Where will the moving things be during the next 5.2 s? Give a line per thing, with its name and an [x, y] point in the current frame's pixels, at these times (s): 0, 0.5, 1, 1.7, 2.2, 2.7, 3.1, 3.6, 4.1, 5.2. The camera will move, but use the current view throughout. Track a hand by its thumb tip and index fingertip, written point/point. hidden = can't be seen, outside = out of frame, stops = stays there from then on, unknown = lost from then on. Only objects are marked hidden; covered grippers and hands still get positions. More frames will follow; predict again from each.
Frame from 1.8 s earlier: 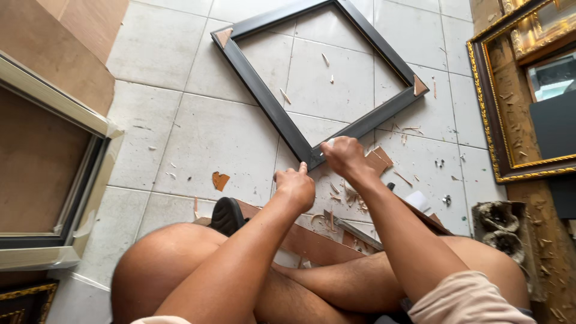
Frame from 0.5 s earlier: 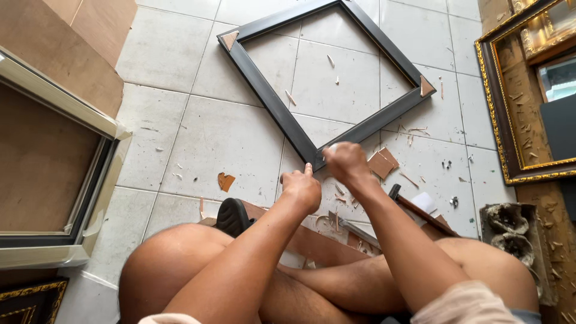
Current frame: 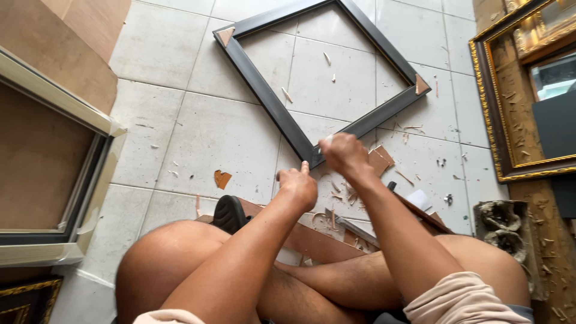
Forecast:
small white glue bottle: [327, 142] [324, 138] [316, 144] [318, 143] [321, 134] [316, 145] [316, 148] [319, 146] [321, 135] [315, 143]
right hand: [317, 143]/[328, 154] [315, 136]/[320, 150] [308, 146]/[318, 156] [304, 143]/[320, 153] [310, 134]/[319, 148] [306, 146]/[316, 156] [305, 149]/[317, 158] [308, 148]/[322, 158] [307, 137]/[318, 148] [305, 144]/[315, 154]

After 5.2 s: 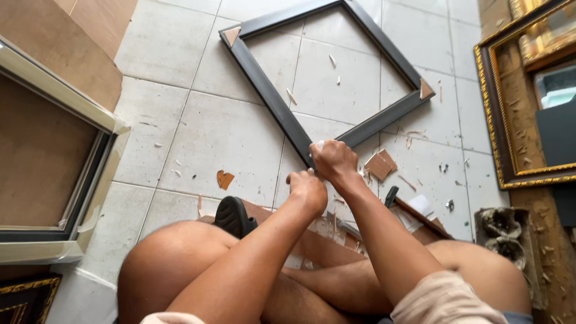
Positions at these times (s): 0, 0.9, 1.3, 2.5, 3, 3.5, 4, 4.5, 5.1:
small white glue bottle: [320, 146] [326, 148] [316, 225] stops
small white glue bottle: hidden hidden hidden [363, 178] [362, 177] [361, 177] [342, 172] [342, 164] [348, 170]
left hand: [321, 189]/[316, 185] [312, 203]/[308, 196] [317, 157]/[321, 159] [306, 190]/[315, 163] [300, 191]/[315, 161] [301, 182]/[320, 162] [304, 181]/[325, 163] [307, 174]/[322, 163] [309, 164]/[315, 169]
right hand: [310, 147]/[319, 157] [313, 150]/[323, 162] [342, 163]/[343, 149] [315, 187]/[323, 162] [353, 164]/[356, 152] [352, 180]/[359, 182] [338, 178]/[341, 176] [337, 166]/[342, 167] [339, 172]/[340, 182]

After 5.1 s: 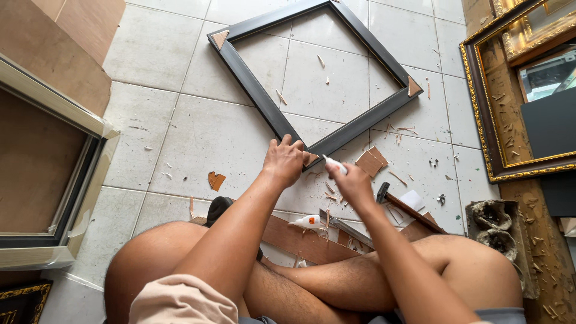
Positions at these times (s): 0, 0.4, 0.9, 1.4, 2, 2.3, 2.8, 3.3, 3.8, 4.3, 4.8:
black picture frame: [315, 79] [315, 79] [315, 79] [315, 79] [315, 79] [315, 79] [335, 64] [409, 4] [540, 56] outside outside
small white glue bottle: [336, 166] [309, 168] [309, 167] [351, 169] [415, 167] stops
triangular plywood corner piece: [310, 158] [311, 157] [312, 157] [309, 159] [304, 157] [304, 157] [321, 133] hidden hidden hidden outside
left hand: [298, 162]/[304, 166] [309, 161]/[305, 143] [311, 157]/[303, 140] [303, 163]/[304, 157] [284, 157]/[274, 141] [280, 151]/[269, 147] [292, 109]/[291, 112] [506, 43]/[459, 41] [546, 84]/[502, 80] [479, 66]/[462, 52] outside
right hand: [327, 168]/[328, 178] [302, 169]/[309, 180] [302, 166]/[307, 176] [346, 168]/[344, 179] [410, 170]/[424, 163] [343, 164]/[329, 136] [344, 145]/[326, 120] [481, 100]/[489, 85] outside outside outside

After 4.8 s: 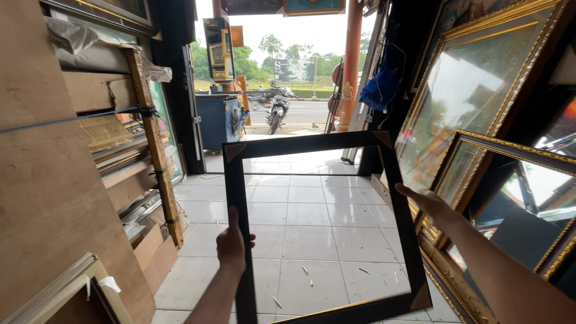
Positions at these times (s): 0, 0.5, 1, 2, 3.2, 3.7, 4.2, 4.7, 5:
black picture frame: [324, 229] [419, 220] [471, 250] [477, 272] stops
triangular plywood corner piece: [234, 151] [365, 122] [437, 162] hidden [403, 253] stops
left hand: [231, 207]/[248, 229] [329, 174]/[314, 174] [403, 207]/[387, 207] [370, 226]/[371, 237] outside outside outside outside outside
right hand: [397, 186]/[411, 195] [504, 190]/[513, 198] [526, 233]/[544, 241] [434, 219]/[442, 214] outside outside outside outside outside

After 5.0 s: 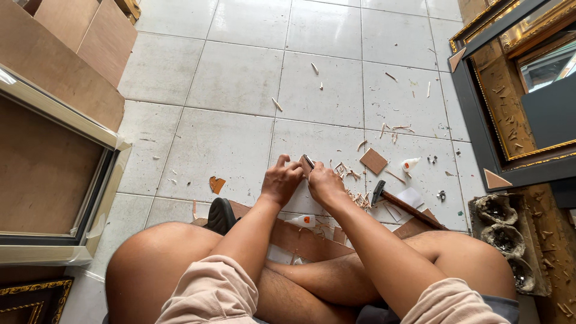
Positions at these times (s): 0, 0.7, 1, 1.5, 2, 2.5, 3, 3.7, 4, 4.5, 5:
small square plywood piece: [304, 166] [306, 167] [309, 166] [307, 168] [307, 168] [310, 162] [304, 162] [309, 163] [307, 162] [334, 214] [336, 217]
metal utility knife: [310, 164] [307, 164] [308, 167] [313, 181] [327, 198] [345, 166] [309, 157] [314, 170] [327, 197] [347, 179] [357, 187]
left hand: [301, 175]/[299, 174] [299, 172]/[296, 174] [298, 172]/[296, 173] [301, 171]/[295, 173] [301, 172]/[296, 172] [299, 155]/[303, 158] [298, 171]/[297, 172] [301, 168]/[298, 168] [304, 170]/[300, 165] [317, 171]/[318, 174] [329, 214]/[324, 208]
right hand: [313, 175]/[318, 175] [311, 174]/[314, 177] [313, 176]/[316, 182] [320, 194]/[321, 201] [336, 213]/[338, 219] [344, 171]/[332, 182] [312, 162]/[313, 166] [314, 178]/[317, 187] [327, 207]/[330, 215] [336, 187]/[337, 180] [343, 197]/[348, 187]

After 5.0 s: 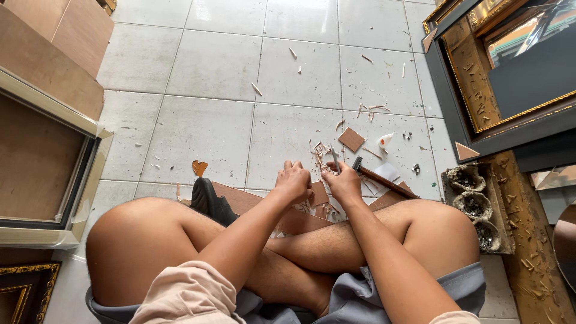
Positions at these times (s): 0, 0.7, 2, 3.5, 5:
small square plywood piece: [318, 193] [307, 165] [285, 162] stops
metal utility knife: [336, 163] [321, 161] [298, 174] [299, 175] [298, 167]
left hand: [311, 191]/[306, 186] [302, 166]/[304, 163] [279, 160]/[287, 167] stops
right hand: [323, 173]/[327, 164] [311, 172]/[314, 167] [303, 177]/[305, 183] [304, 181]/[309, 188] [300, 171]/[307, 180]

